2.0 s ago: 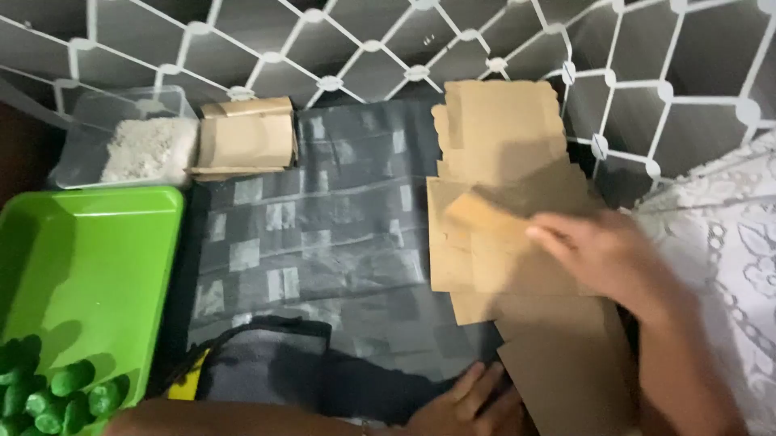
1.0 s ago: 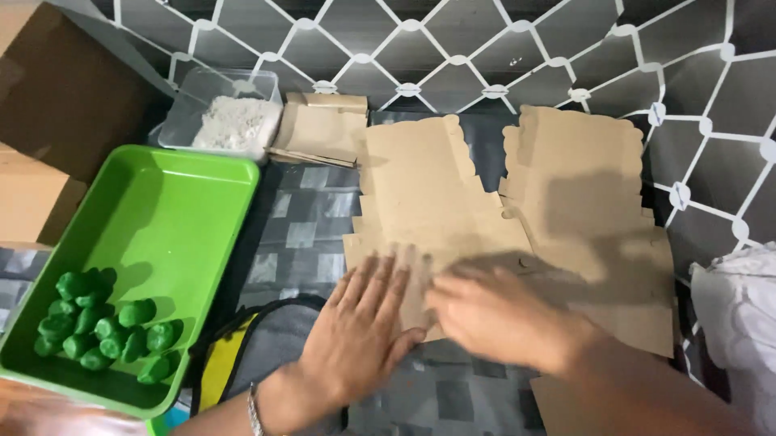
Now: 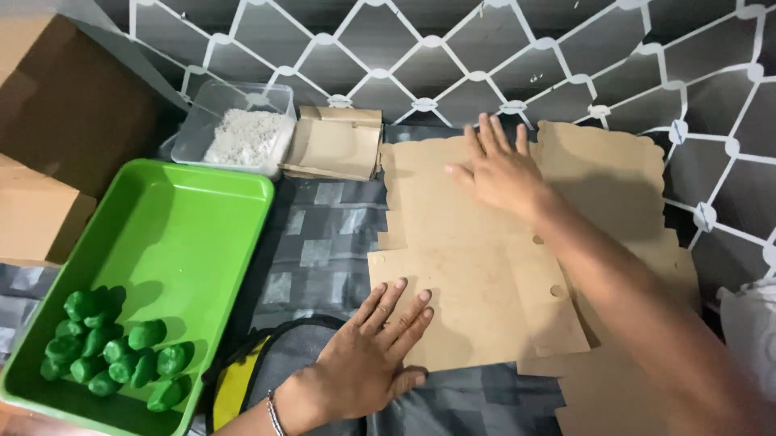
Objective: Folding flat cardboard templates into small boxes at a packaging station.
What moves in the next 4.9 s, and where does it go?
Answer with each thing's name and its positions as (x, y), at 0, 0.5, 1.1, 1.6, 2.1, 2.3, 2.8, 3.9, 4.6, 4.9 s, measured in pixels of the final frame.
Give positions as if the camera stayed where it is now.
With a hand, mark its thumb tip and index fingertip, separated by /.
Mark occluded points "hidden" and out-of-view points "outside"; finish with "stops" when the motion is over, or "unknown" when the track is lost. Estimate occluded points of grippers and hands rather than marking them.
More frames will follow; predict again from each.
brown cardboard box template: (461, 257) (461, 264) (460, 248) (431, 227) (425, 229) (426, 229) (431, 227) (438, 221) (444, 221) (458, 193)
left hand: (427, 379)/(433, 310) (426, 388)/(430, 314) (434, 339)/(432, 320) (385, 277)/(385, 264) (439, 314)/(436, 255) (432, 318)/(419, 248) (441, 345)/(431, 265) (392, 298)/(388, 274) (394, 267)/(391, 252) (405, 255)/(419, 227)
right hand: (450, 173)/(457, 130) (515, 226)/(498, 195) (497, 348)/(481, 314) (461, 273)/(456, 234) (452, 274)/(446, 230) (452, 274)/(449, 230) (451, 277)/(455, 231) (478, 304)/(479, 291) (522, 268)/(508, 224) (532, 226)/(582, 154)

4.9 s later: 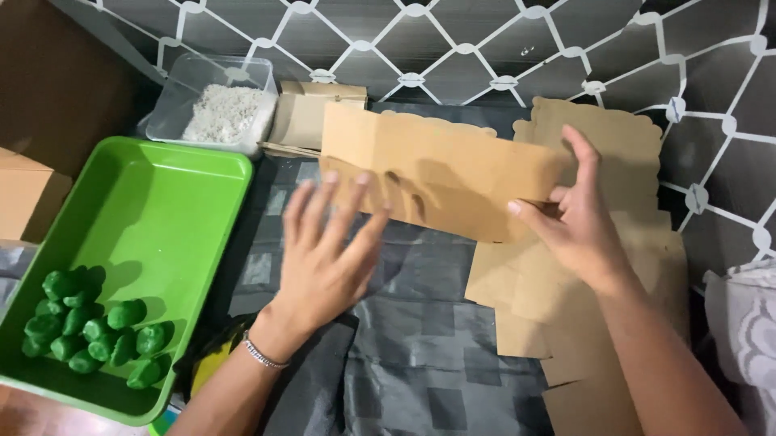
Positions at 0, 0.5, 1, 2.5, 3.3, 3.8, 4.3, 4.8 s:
brown cardboard box template: (436, 173) (438, 190) (435, 203) (428, 197) (437, 193) (440, 179) (441, 200) (441, 193)
left hand: (381, 239)/(394, 209) (419, 285)/(412, 227) (430, 318)/(430, 244) (400, 263)/(398, 204) (334, 208)/(325, 198) (361, 225)/(321, 179) (411, 272)/(413, 229) (409, 271)/(410, 225)
right hand: (515, 208)/(568, 131) (511, 211)/(543, 143) (422, 296)/(411, 232) (510, 214)/(543, 148) (504, 253)/(516, 205) (501, 214)/(526, 168) (501, 231)/(521, 174) (434, 288)/(417, 243)

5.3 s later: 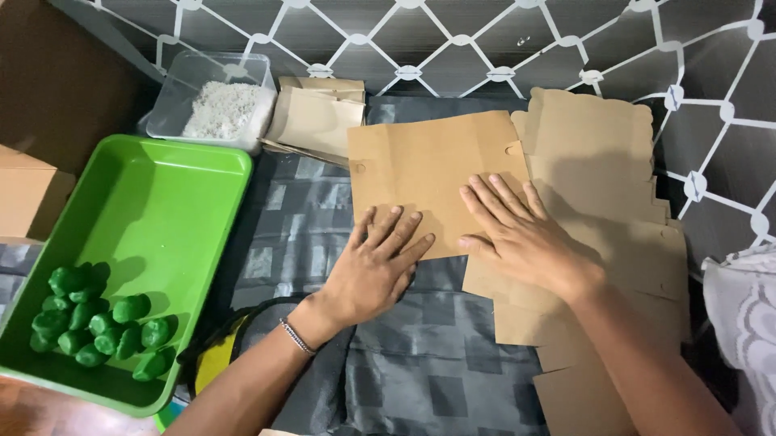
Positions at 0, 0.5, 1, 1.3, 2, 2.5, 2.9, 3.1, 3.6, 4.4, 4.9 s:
brown cardboard box template: (439, 185) (440, 183) (441, 183) (442, 175) (460, 153) (506, 81) (432, 146) (432, 147) (428, 149) (438, 159) (438, 191)
left hand: (414, 268)/(428, 243) (441, 305)/(437, 235) (393, 246)/(383, 245) (392, 250)/(386, 249) (391, 251)/(385, 240) (404, 252)/(384, 198) (377, 223)/(362, 189) (389, 230)/(384, 195) (390, 242)/(383, 202) (387, 254)/(372, 236) (381, 258)/(385, 234)
right hand: (461, 242)/(461, 191) (475, 228)/(465, 185) (468, 249)/(451, 214) (483, 226)/(467, 208) (523, 196)/(501, 191) (550, 175)/(569, 174) (469, 251)/(458, 252) (478, 196)/(472, 177) (443, 178)/(439, 122) (455, 166)/(470, 152) (444, 297)/(447, 295)

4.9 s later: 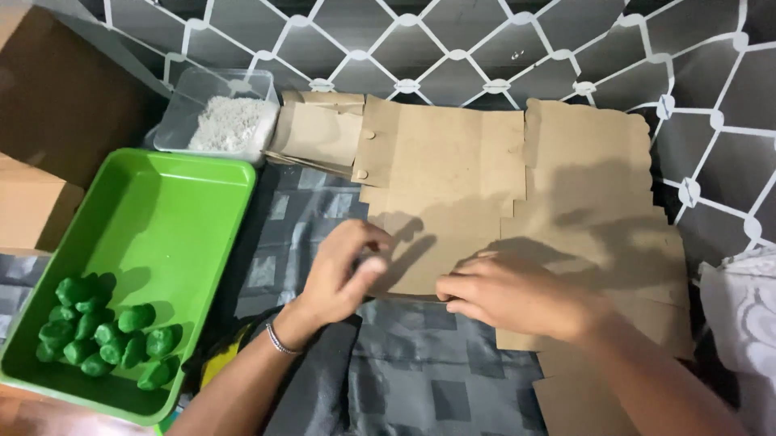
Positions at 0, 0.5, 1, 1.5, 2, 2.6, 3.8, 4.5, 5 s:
brown cardboard box template: (439, 200) (439, 199) (440, 200) (440, 199) (442, 199) (441, 179) (429, 189) (504, 214) (502, 200)
left hand: (384, 266)/(388, 243) (418, 286)/(405, 257) (415, 290)/(415, 251) (400, 304)/(416, 242) (379, 293)/(387, 272) (362, 240)/(369, 237) (348, 229)/(341, 238) (368, 248)/(389, 226) (359, 246)/(358, 192)
right hand: (447, 304)/(450, 302) (434, 299)/(442, 297) (479, 312)/(507, 315) (483, 307)/(508, 310) (480, 310)/(475, 284) (489, 226)/(488, 204) (517, 233)/(492, 198) (556, 228)/(540, 227) (550, 245)/(544, 230)

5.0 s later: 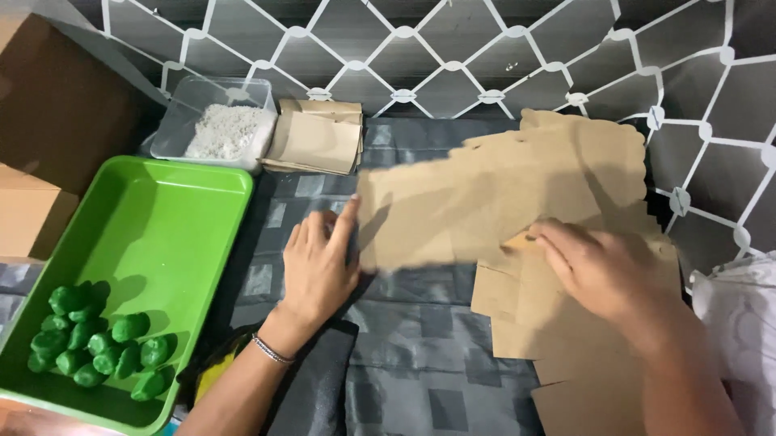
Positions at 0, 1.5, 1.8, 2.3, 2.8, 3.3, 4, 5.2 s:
brown cardboard box template: (497, 208) (516, 219) (515, 220) (514, 223) (515, 223) (514, 220) (515, 217) (518, 213)
left hand: (356, 254)/(354, 200) (379, 268)/(381, 236) (378, 266)/(386, 246) (379, 264)/(387, 243) (378, 263)/(383, 241) (376, 264)/(383, 240) (376, 263)/(389, 245) (417, 289)/(412, 242)
right hand: (544, 253)/(538, 238) (395, 241)/(403, 242) (400, 241)/(396, 232) (405, 246)/(398, 223) (397, 238)/(397, 231) (400, 241)/(398, 231) (416, 260)/(406, 238) (437, 247)/(457, 233)

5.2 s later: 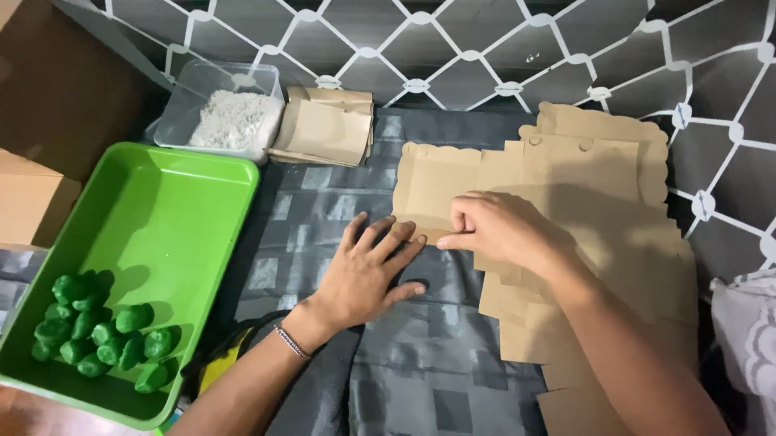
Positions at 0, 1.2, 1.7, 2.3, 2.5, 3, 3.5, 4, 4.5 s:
brown cardboard box template: (531, 216) (518, 245) (511, 232) (497, 214) (500, 214) (500, 213) (500, 209) (497, 211) (481, 186)
left hand: (423, 290)/(419, 242) (395, 259)/(411, 231) (393, 264)/(388, 261) (428, 290)/(427, 268) (444, 325)/(446, 269) (471, 297)/(464, 260) (447, 266)/(424, 259) (462, 254)/(441, 219) (464, 229)/(476, 210)
right hand: (446, 248)/(466, 234) (477, 261)/(447, 262) (470, 281)/(450, 233) (481, 240)/(481, 218) (486, 238)/(498, 233) (480, 252)/(501, 237) (506, 252)/(502, 239) (518, 298)/(515, 261) (524, 233)/(521, 231)

